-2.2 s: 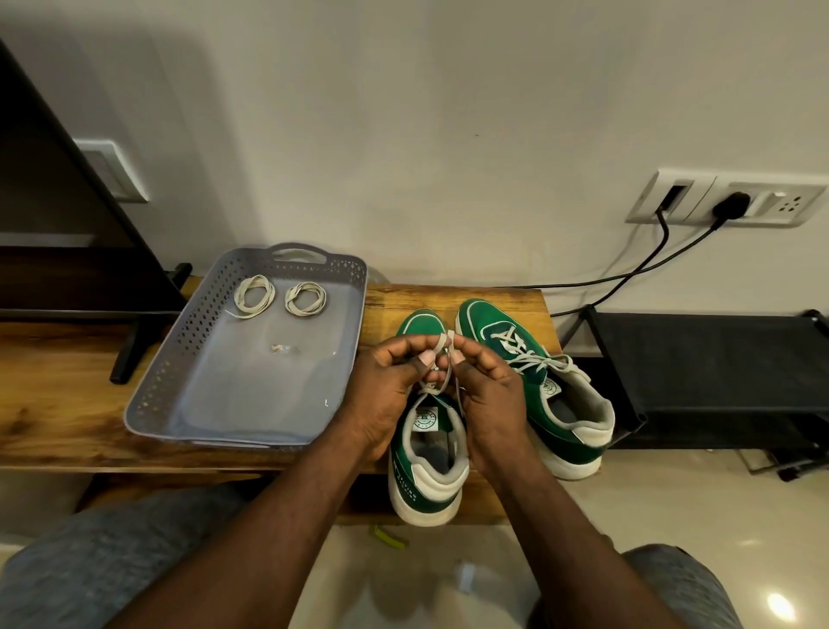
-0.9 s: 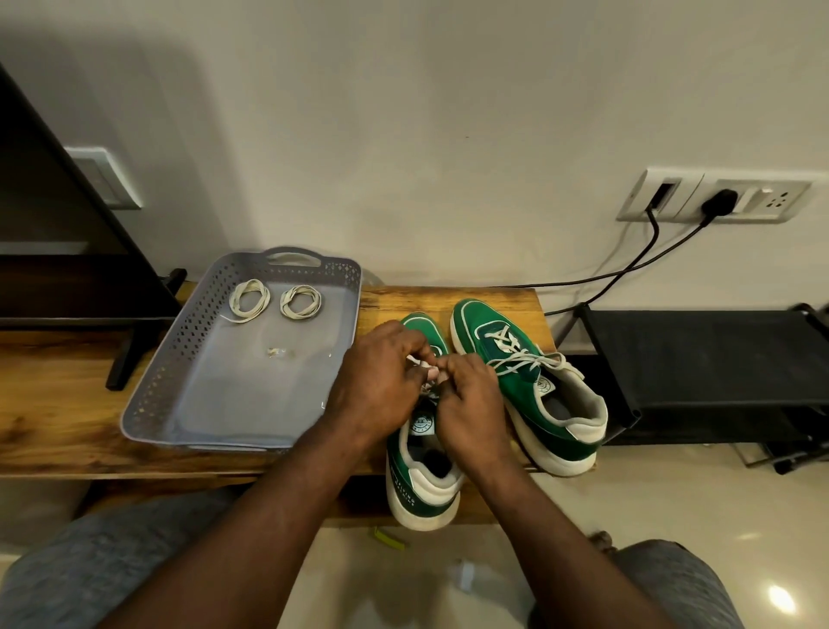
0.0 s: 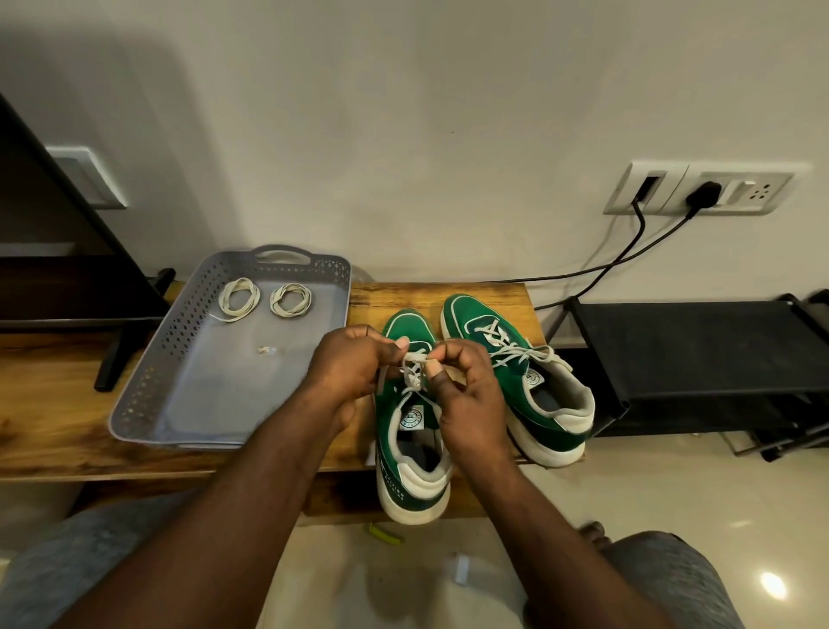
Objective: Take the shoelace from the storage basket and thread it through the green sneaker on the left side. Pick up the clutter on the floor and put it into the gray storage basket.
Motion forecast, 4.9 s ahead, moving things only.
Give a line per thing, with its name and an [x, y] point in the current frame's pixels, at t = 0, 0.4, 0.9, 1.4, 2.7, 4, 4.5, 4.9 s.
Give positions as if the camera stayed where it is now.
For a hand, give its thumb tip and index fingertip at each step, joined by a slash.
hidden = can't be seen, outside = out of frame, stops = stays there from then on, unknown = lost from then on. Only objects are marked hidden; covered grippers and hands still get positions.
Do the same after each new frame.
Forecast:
green sneaker: [412, 421] [412, 421] [412, 421] [415, 427] [411, 373] [411, 363] stops
green sneaker: [521, 377] [521, 377] [521, 377] [519, 369] [483, 363] stops
white shoelace: [414, 363] [414, 385] [409, 380] [410, 341] stops
lime green plastic clip: [383, 533] [383, 533] [383, 533] [383, 533] [383, 533] [383, 533] [383, 533] [401, 539]
left hand: [407, 347]/[397, 350] [387, 348]/[384, 348] [408, 341]/[402, 345] [418, 435]/[415, 409] [392, 378]/[414, 344] [422, 570]/[419, 547] [394, 561]/[380, 525] [408, 564]/[393, 536]
right hand: [429, 365]/[427, 360] [454, 413]/[448, 419] [425, 426]/[420, 432] [474, 404]/[481, 385] [468, 427]/[485, 386] [485, 577]/[497, 560] [517, 544]/[529, 512] [498, 561]/[505, 538]

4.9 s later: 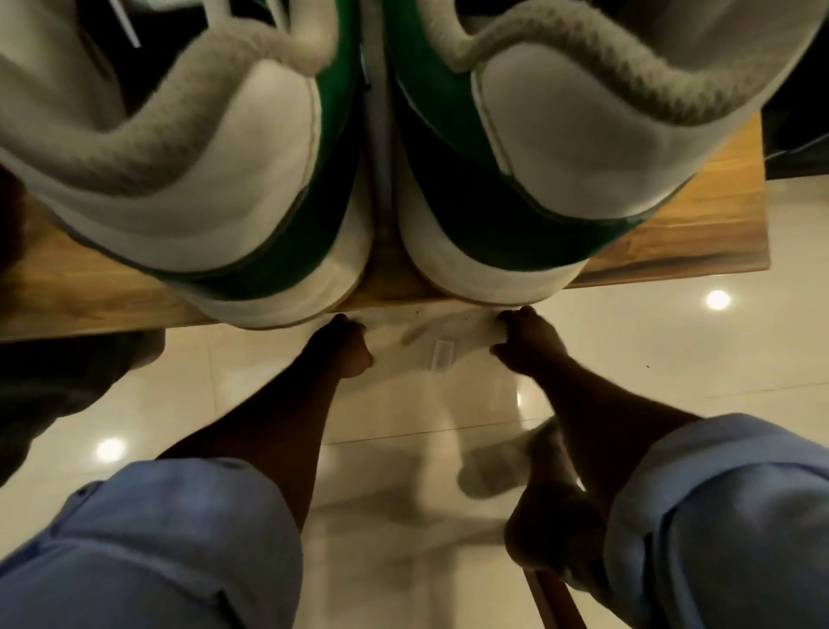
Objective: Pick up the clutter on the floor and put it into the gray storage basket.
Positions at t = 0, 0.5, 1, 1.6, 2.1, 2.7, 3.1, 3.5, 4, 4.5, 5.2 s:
lime green plastic clip: [362, 339] [392, 346] hidden hidden hidden hidden outside outside outside outside hidden
small white plastic box: [443, 354] [436, 358] [426, 365] hidden hidden outside outside outside stops
left hand: [376, 357]/[357, 325] [399, 385]/[395, 354] [401, 346]/[396, 361] unknown
right hand: [489, 351]/[500, 323] [428, 363]/[464, 337] [404, 382]/[451, 344] unknown

